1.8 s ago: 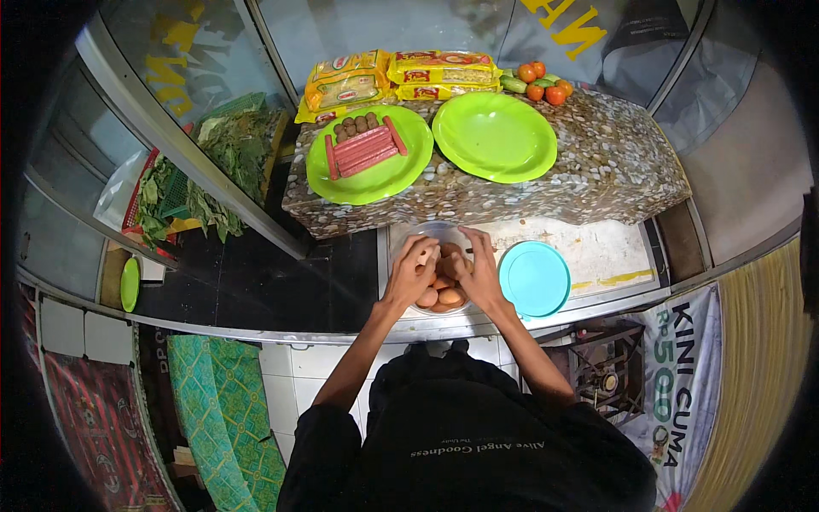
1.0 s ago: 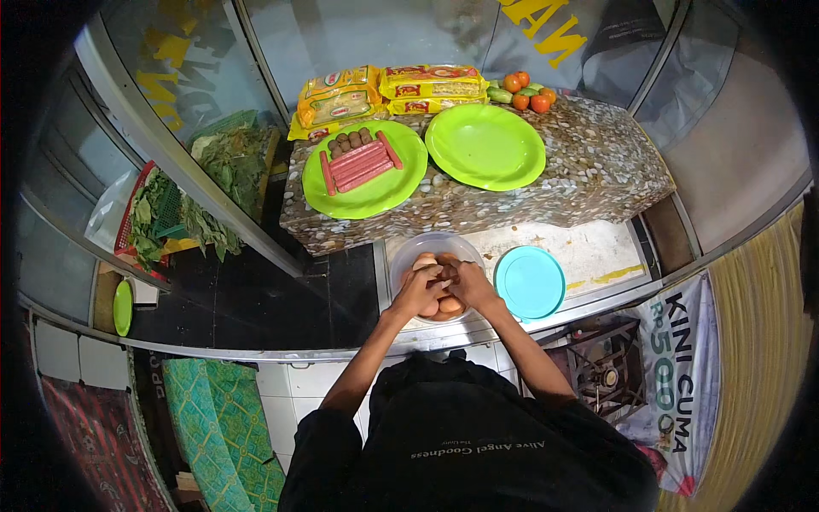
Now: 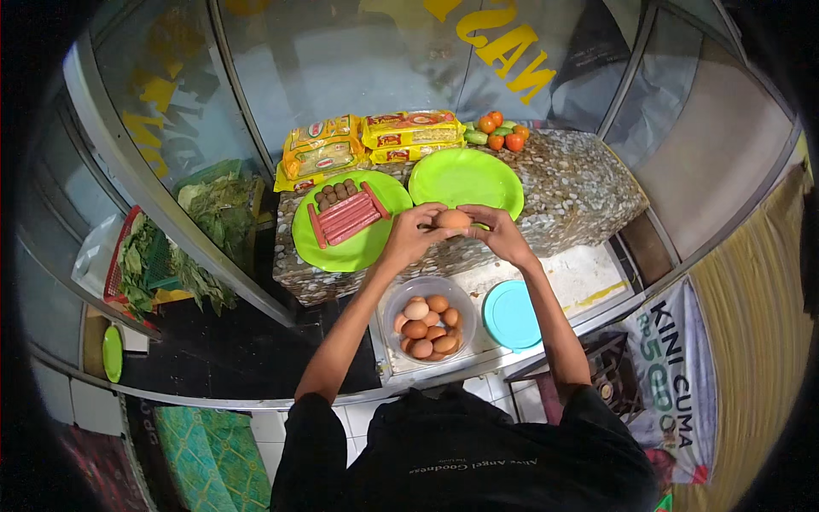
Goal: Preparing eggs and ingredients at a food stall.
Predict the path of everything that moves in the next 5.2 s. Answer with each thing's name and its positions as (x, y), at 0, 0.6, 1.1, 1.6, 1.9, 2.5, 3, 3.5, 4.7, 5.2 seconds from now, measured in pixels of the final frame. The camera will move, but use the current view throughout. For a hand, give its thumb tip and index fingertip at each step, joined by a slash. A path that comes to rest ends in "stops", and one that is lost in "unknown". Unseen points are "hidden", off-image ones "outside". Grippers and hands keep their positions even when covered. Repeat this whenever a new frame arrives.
light brown egg: (452, 220) (440, 176) stops
pale cream egg: (416, 308) (416, 308) (416, 308) (416, 308) (416, 308) (416, 308) (415, 310) (421, 305) (441, 195) (435, 192)
left hand: (453, 231)/(444, 209) (440, 188)/(428, 171) (432, 186)/(421, 170) (430, 185)/(416, 172) (438, 191)/(422, 173) (425, 269)/(426, 251) (416, 318)/(419, 302) (426, 316)/(422, 301) (443, 202)/(431, 190) (438, 197)/(425, 191)
right hand: (461, 232)/(459, 208) (443, 186)/(435, 168) (438, 178)/(432, 163) (439, 181)/(438, 165) (443, 185)/(445, 169) (452, 252)/(451, 233) (426, 320)/(419, 299) (427, 313)/(422, 296) (444, 211)/(448, 187) (437, 206)/(438, 187)

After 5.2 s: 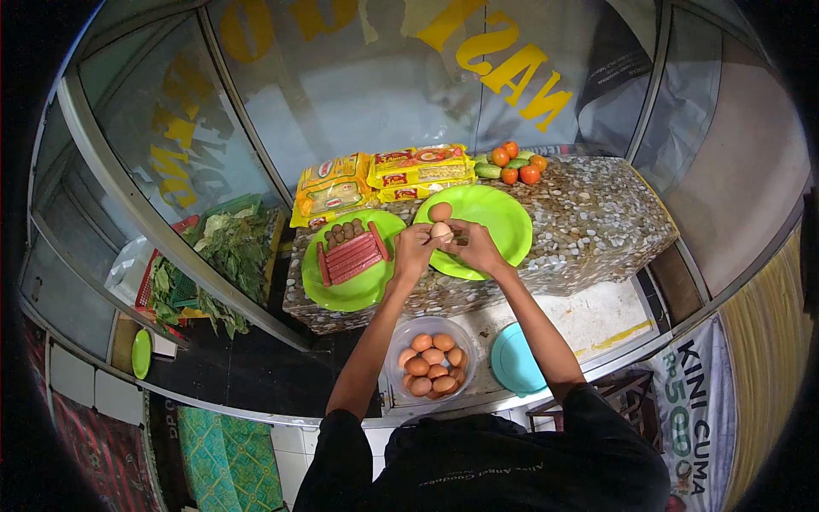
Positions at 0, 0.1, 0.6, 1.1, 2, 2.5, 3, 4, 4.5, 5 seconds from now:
dark brown egg: (417, 366) (417, 366) (417, 366) (417, 366) (417, 366) (419, 364) (432, 342) (464, 249) stops
left hand: (444, 237)/(432, 230) (446, 237)/(433, 230) (449, 235)/(429, 225) (446, 239)/(428, 222) (421, 370)/(424, 352) (419, 368)/(419, 360) (438, 352)/(438, 331) (458, 258)/(448, 238) stops
right hand: (442, 247)/(446, 225) (442, 247)/(445, 224) (443, 246)/(447, 222) (445, 246)/(451, 222) (435, 371)/(430, 352) (432, 370)/(425, 354) (442, 340)/(441, 330) (469, 264)/(468, 239) stops

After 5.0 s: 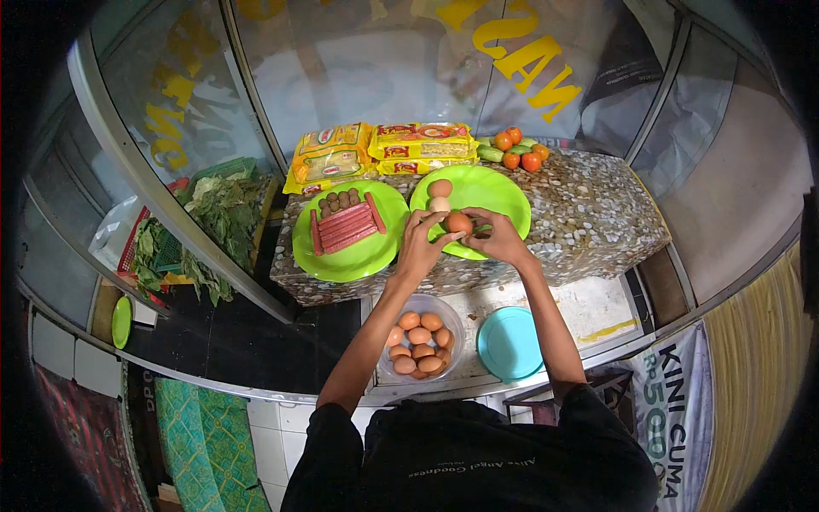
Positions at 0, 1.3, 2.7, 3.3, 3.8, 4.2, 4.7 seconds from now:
dark brown egg: (458, 224) (455, 223) (456, 198) stops
orange-brown egg: (430, 364) (430, 364) (430, 364) (430, 364) (428, 364) (430, 346) (457, 246)
left hand: (457, 237)/(444, 215) (453, 240)/(438, 217) (449, 251)/(440, 227) (420, 311)/(417, 292) (422, 374)/(423, 362) (430, 360)/(430, 342) (448, 265)/(450, 236)
right hand: (466, 241)/(464, 214) (459, 239)/(464, 210) (464, 238)/(473, 205) (441, 312)/(443, 290) (428, 370)/(429, 357) (444, 359)/(439, 341) (455, 261)/(465, 239)

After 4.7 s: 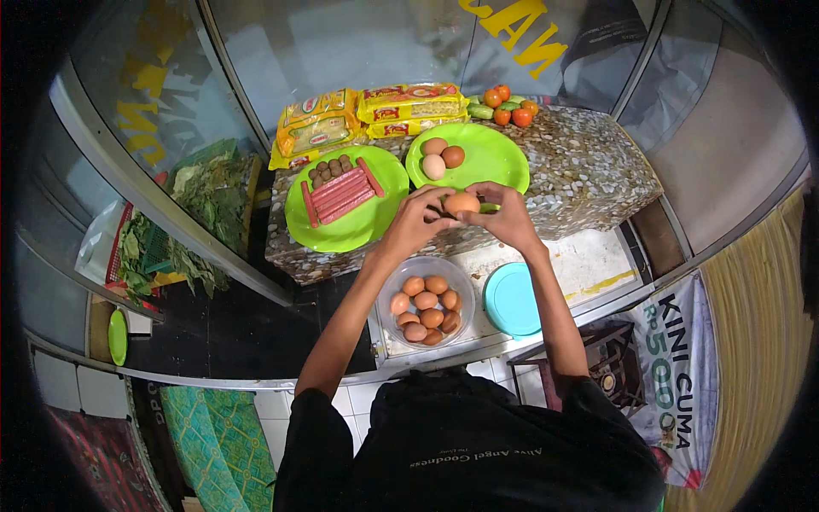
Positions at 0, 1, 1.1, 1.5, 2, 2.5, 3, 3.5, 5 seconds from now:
orange-brown egg: (462, 204) (453, 183) stops
pinkish brown egg: (415, 332) (415, 332) (415, 332) (415, 332) (415, 332) (415, 329) (417, 329) (461, 260) (470, 187)
left hand: (454, 224)/(453, 195) (440, 203)/(436, 178) (440, 203)/(435, 179) (437, 205)/(436, 181) (432, 258)/(433, 233) (415, 332)/(417, 320) (410, 336)/(415, 321) (461, 283)/(459, 251) (463, 207)/(461, 178)
right hand: (461, 219)/(468, 196) (451, 197)/(460, 171) (451, 198)/(462, 169) (457, 200)/(466, 171) (460, 246)/(468, 217) (428, 337)/(423, 325) (425, 341)/(425, 328) (459, 278)/(466, 251) (477, 202)/(473, 175)

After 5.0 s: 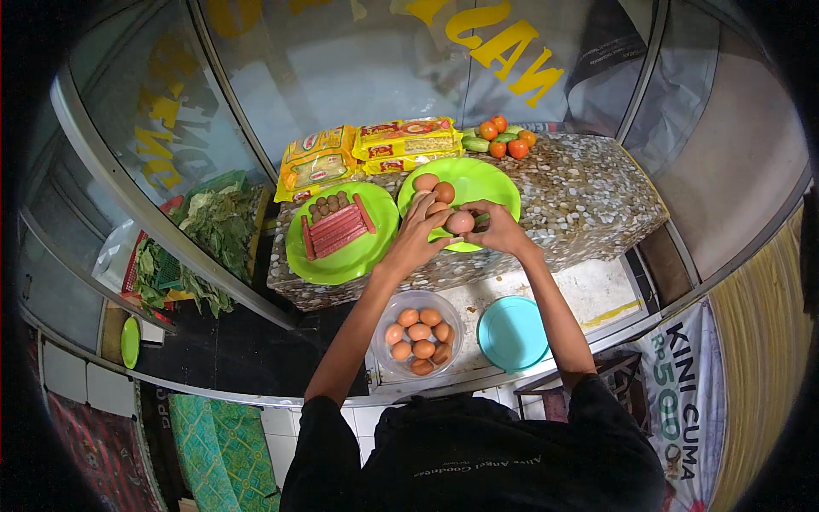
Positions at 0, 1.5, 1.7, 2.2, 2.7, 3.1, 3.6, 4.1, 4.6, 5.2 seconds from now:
brown egg: hidden (424, 351) (424, 349) (435, 328) (472, 277) (511, 222) (464, 170) (444, 171) stops
left hand: (452, 243)/(450, 213) (417, 356)/(419, 345) (421, 360)/(420, 351) (433, 347)/(433, 316) (471, 296)/(464, 263) (472, 234)/(465, 218) (439, 178)/(432, 164) (443, 176)/(434, 165) (440, 173)/(431, 166) (429, 198)/(429, 186)
right hand: (467, 237)/(465, 209) (425, 350)/(420, 333) (426, 353)/(427, 343) (440, 337)/(440, 317) (480, 280)/(469, 270) (519, 214)/(504, 207) (465, 181)/(465, 160) (446, 185)/(443, 160) (452, 187)/(448, 159) (459, 210)/(457, 185)

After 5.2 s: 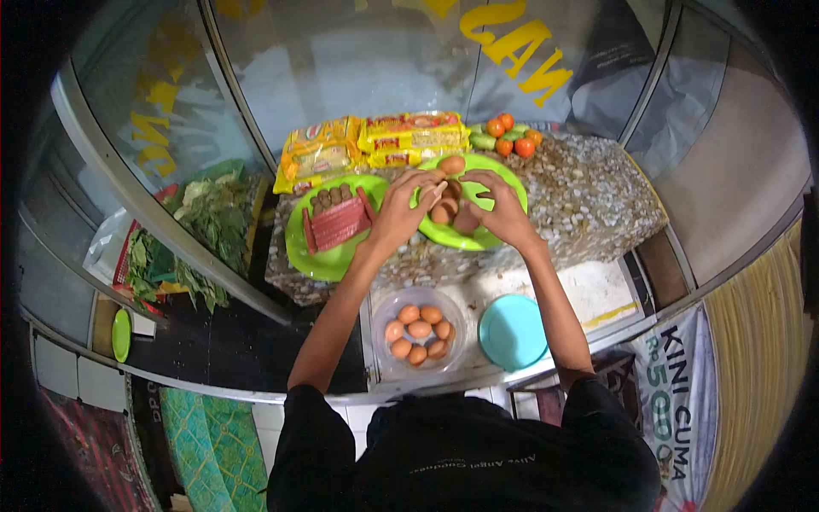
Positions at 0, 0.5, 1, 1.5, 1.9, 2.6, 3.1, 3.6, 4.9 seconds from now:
tan egg: (420, 329) (420, 329) (418, 328) (433, 312) (457, 282) (472, 178) (462, 177) (463, 177) (469, 173)
left hand: (435, 193)/(434, 181) (415, 322)/(415, 313) (414, 343)/(413, 331) (429, 339)/(429, 313) (452, 300)/(452, 270) (459, 194)/(446, 169) (458, 195)/(447, 175) (453, 191)/(443, 171) (432, 361)/(427, 350)
right hand: (463, 207)/(461, 181) (425, 327)/(421, 314) (419, 340)/(419, 322) (431, 325)/(435, 299) (455, 301)/(462, 269) (472, 188)/(475, 165) (464, 188)/(463, 168) (469, 193)/(472, 168) (432, 353)/(443, 344)

